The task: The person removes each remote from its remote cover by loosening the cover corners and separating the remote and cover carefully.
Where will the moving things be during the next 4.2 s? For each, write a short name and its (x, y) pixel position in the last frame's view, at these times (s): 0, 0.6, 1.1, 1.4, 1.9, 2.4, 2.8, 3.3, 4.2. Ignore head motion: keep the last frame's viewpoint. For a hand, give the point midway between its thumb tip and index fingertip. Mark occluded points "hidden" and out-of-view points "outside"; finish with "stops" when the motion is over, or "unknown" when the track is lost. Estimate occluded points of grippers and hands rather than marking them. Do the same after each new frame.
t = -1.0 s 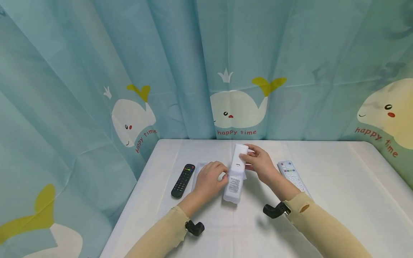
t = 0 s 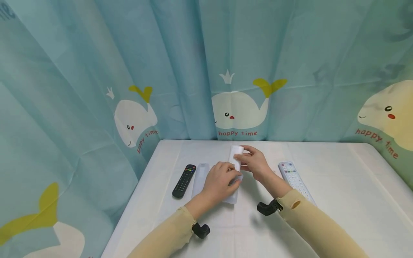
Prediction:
left hand: (240, 178) (241, 176) (241, 184) (229, 176) (227, 174) (227, 174) (226, 174) (226, 181) (239, 181)

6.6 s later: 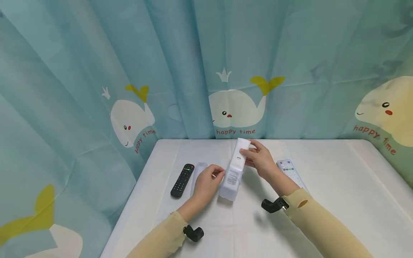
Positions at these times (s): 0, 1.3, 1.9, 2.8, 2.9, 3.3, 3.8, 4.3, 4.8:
translucent silicone remote cover: (230, 186) (233, 181) (233, 187) (232, 191) (232, 192) (230, 196) (232, 198) (232, 199) (232, 202)
left hand: (224, 172) (230, 184) (231, 185) (234, 186) stops

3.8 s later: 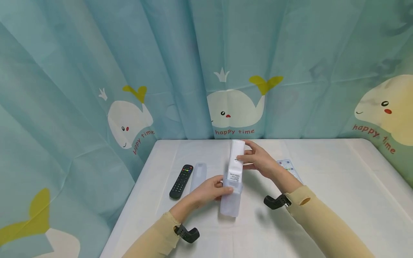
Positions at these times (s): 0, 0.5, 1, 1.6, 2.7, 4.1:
white remote control: (236, 166) (236, 164) (237, 164) (238, 163) (238, 163) (252, 157)
translucent silicone remote cover: (231, 199) (231, 200) (231, 203) (228, 202) (229, 203) (222, 185)
left hand: (233, 186) (233, 186) (233, 189) (231, 187) (232, 183) (220, 171)
right hand: (238, 149) (240, 148) (241, 147) (243, 146) (243, 152) (255, 157)

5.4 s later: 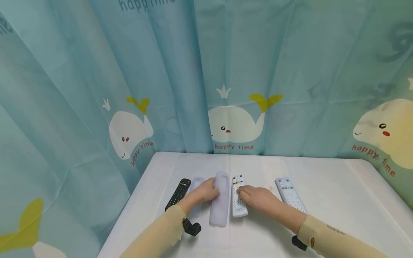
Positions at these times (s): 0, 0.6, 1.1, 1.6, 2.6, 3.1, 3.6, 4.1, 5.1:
white remote control: (239, 196) (238, 201) (238, 203) (237, 205) (246, 202) stops
white remote in translucent cover: (292, 199) (292, 199) (292, 199) (292, 199) (292, 199) (292, 199) (292, 199) (292, 199) (307, 211)
left hand: (217, 187) (216, 190) (214, 189) (214, 186) (224, 198) (239, 209) (254, 212) (280, 210) (284, 202)
right hand: (243, 197) (244, 205) (244, 206) (246, 207) (280, 199) (289, 197) (297, 192) (307, 188) (303, 196)

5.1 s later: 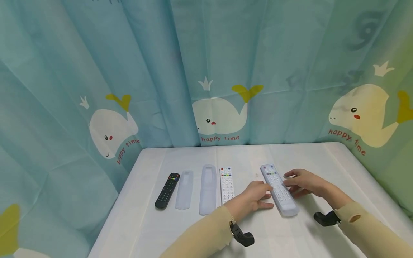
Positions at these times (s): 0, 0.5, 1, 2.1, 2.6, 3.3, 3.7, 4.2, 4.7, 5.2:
white remote in translucent cover: (279, 189) (279, 190) (279, 190) (266, 180) (263, 175) (262, 166) (261, 163) (260, 163) (263, 164) (265, 168)
left hand: (269, 187) (275, 187) (275, 187) (260, 172) (257, 168) (257, 160) (257, 159) (256, 158) (258, 162) (260, 166)
right hand: (286, 181) (283, 183) (282, 183) (270, 172) (267, 169) (266, 162) (266, 160) (265, 161) (266, 164) (268, 169)

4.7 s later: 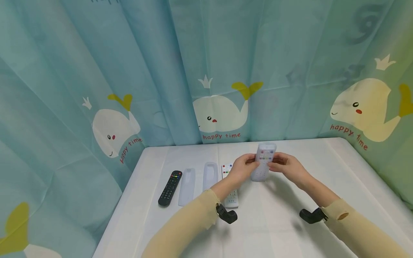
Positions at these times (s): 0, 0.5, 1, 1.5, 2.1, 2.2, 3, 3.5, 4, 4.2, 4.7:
white remote in translucent cover: (263, 161) (265, 164) (267, 169) (270, 177) (271, 185) (271, 185) (271, 194) (269, 191) (267, 185) (267, 182) (266, 177)
left hand: (259, 159) (261, 163) (262, 170) (261, 176) (264, 181) (264, 182) (265, 187) (263, 182) (262, 175) (261, 173) (261, 168)
right hand: (268, 160) (269, 165) (270, 171) (273, 178) (275, 183) (275, 182) (272, 184) (271, 179) (271, 175) (270, 173) (270, 169)

